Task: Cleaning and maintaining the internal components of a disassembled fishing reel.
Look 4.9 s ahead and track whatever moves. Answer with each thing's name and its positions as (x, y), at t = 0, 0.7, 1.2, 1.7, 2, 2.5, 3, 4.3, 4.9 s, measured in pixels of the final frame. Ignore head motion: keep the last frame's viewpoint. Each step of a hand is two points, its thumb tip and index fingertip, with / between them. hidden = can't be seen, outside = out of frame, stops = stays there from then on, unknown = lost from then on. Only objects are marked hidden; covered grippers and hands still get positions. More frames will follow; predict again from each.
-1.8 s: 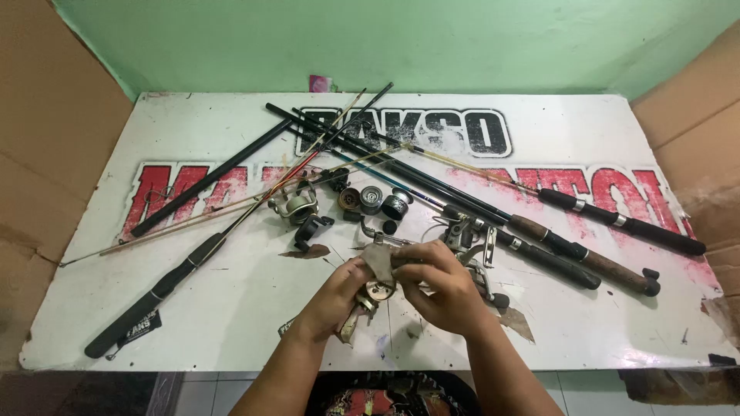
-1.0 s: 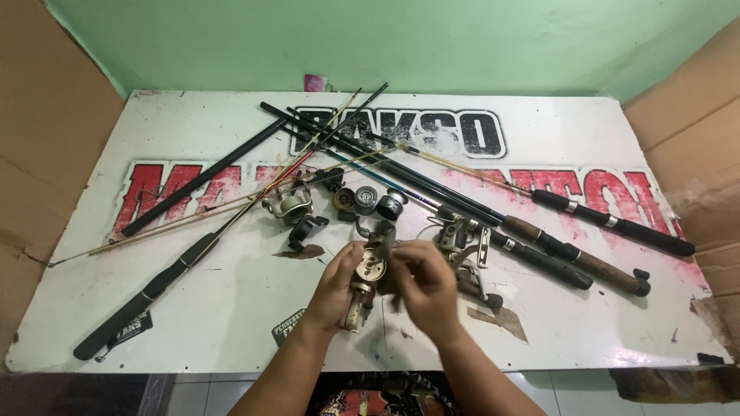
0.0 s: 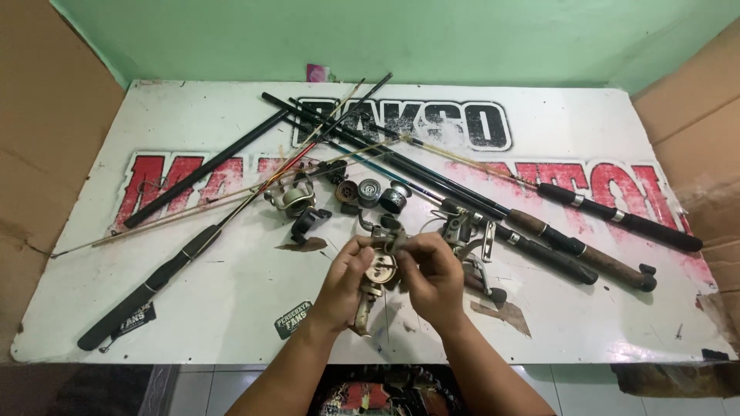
pale gold fishing reel body: (377, 276) (374, 273) (374, 255) (376, 250) (375, 251) (367, 253) (376, 264) (373, 257) (379, 258)
left hand: (370, 244)/(382, 246) (363, 242)/(381, 247) (357, 229)/(378, 236) (363, 226)/(383, 225) (359, 228)/(374, 224) (351, 231)/(365, 228) (363, 236)/(374, 230) (359, 234)/(376, 231) (368, 233)/(381, 228)

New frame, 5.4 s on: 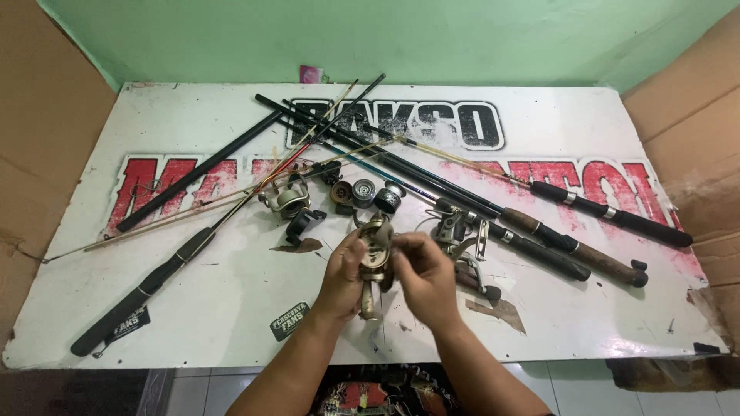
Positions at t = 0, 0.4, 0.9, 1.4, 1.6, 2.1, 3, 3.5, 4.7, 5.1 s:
small gray-brown cloth: (384, 240) (384, 241) (384, 244) (383, 239) (385, 245) (379, 237) (380, 239) (381, 248) (403, 234) (405, 227)
left hand: (362, 236)/(383, 223) (361, 239)/(382, 228) (357, 237)/(382, 228) (369, 242)/(389, 233) (359, 232)/(385, 224) (357, 239)/(382, 229) (361, 244)/(382, 234) (351, 234)/(378, 225) (336, 232)/(361, 233) (360, 239)/(379, 227)
right hand: (390, 259)/(387, 248) (389, 255)/(386, 247) (389, 262)/(388, 255) (398, 249)/(396, 242) (388, 264)/(389, 256) (391, 249)/(390, 244) (391, 255)/(387, 249) (383, 265)/(383, 260) (395, 246)/(409, 231) (399, 237)/(408, 233)

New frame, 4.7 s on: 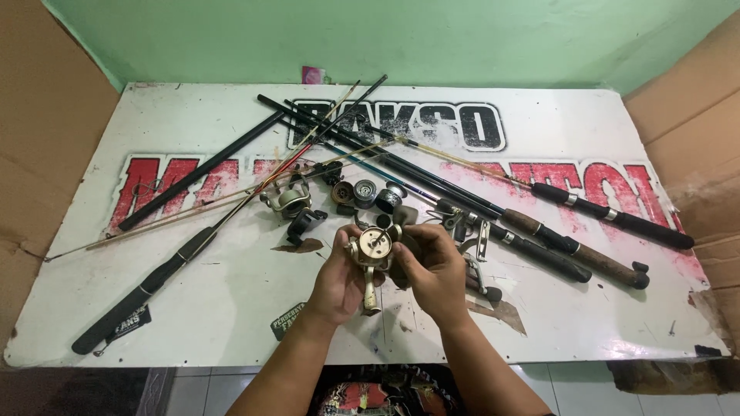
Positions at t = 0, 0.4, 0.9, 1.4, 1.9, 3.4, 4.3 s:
small gray-brown cloth: (404, 235) (406, 227) (391, 240) (398, 230) (393, 242) (384, 252) (391, 248)
left hand: (337, 232)/(362, 233) (361, 240)/(380, 227) (345, 234)/(365, 213) (354, 241)/(367, 215) (350, 238)/(358, 212) (343, 232)/(364, 219) (352, 229)/(373, 216)
right hand: (396, 246)/(410, 232) (400, 238)/(409, 233) (387, 256)/(391, 249) (396, 248)/(398, 243) (389, 261)/(388, 254) (384, 265)/(387, 256) (390, 249)/(393, 241)

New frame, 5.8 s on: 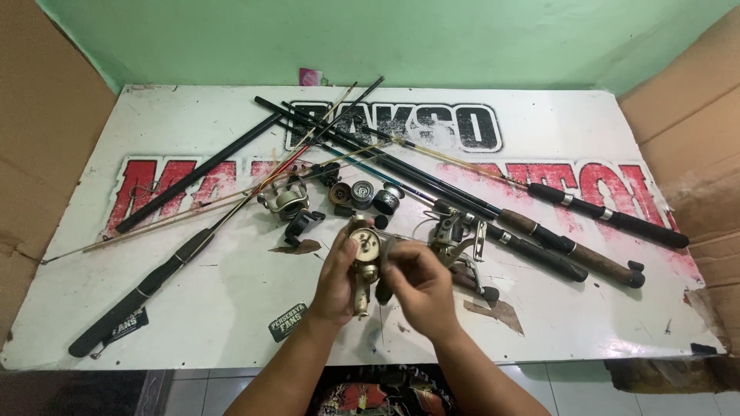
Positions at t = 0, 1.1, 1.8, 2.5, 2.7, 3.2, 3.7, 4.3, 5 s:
small gray-brown cloth: (387, 254) (389, 257) (391, 257) (382, 253) (377, 261) (383, 248) (384, 250) (397, 239) (393, 241)
left hand: (351, 240)/(367, 220) (352, 241)/(378, 223) (355, 244)/(378, 226) (343, 236)/(372, 223) (348, 236)/(377, 218) (353, 241)/(381, 226) (352, 237)/(378, 220) (352, 238)/(369, 220) (364, 248)/(373, 225)
right hand: (379, 269)/(382, 257) (385, 263)/(384, 252) (399, 256)/(394, 248) (369, 279)/(368, 277) (384, 268)/(380, 260) (388, 260)/(386, 250) (382, 266)/(383, 256) (396, 254)/(402, 230) (397, 256)/(400, 235)

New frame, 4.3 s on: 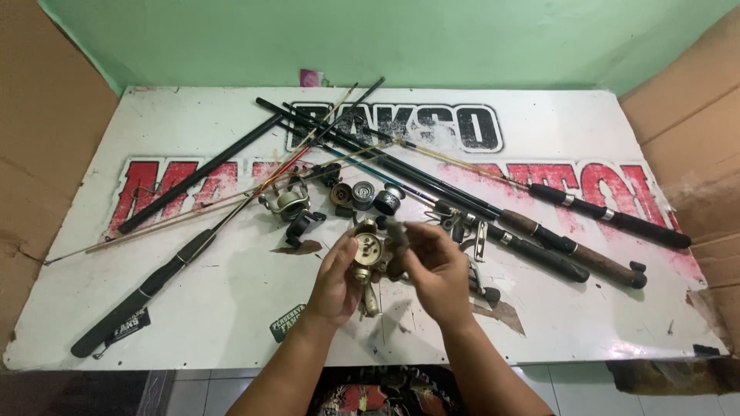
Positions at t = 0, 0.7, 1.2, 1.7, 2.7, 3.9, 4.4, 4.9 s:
small gray-brown cloth: (397, 240) (393, 243) (369, 233) (369, 231) (367, 233) (377, 243) (385, 248) (386, 251)
left hand: (352, 240)/(369, 221) (364, 250)/(372, 226) (353, 237)/(368, 217) (349, 240)/(368, 226) (348, 236)/(366, 216) (356, 246)/(365, 219) (352, 243)/(372, 222) (358, 248)/(378, 225)
right hand: (396, 255)/(401, 231) (396, 257)/(399, 236) (387, 264)/(381, 236) (390, 274)/(378, 239) (392, 272)/(378, 238) (388, 263)/(388, 247) (384, 271)/(384, 261) (394, 265)/(394, 258)

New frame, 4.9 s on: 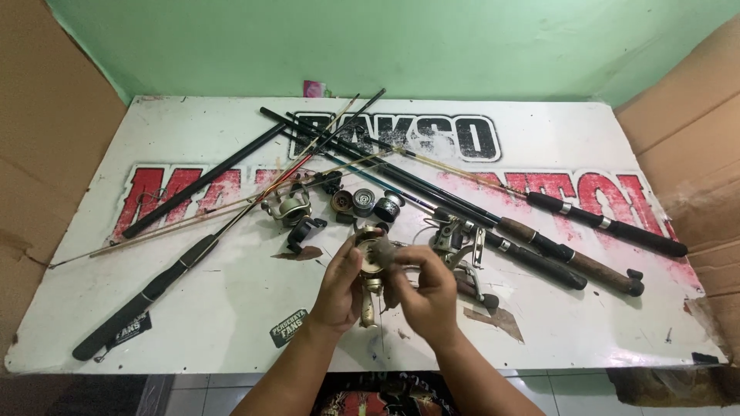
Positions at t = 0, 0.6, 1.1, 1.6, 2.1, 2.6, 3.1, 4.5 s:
pale gold fishing reel body: (370, 268) (368, 267) (374, 283) (374, 280) (372, 273) (371, 270) (374, 276) (365, 257)
left hand: (357, 251)/(377, 229) (354, 249)/(375, 230) (378, 270)/(380, 242) (376, 266)/(380, 239) (359, 254)/(367, 233) (353, 250)/(374, 230) (359, 257)/(378, 237) (356, 250)/(356, 229)
right hand: (393, 268)/(392, 262) (385, 267)/(389, 262) (393, 261)/(395, 254) (395, 259)/(395, 252) (402, 255)/(401, 245) (389, 262)/(390, 252) (396, 261)/(396, 253) (403, 257)/(405, 256)

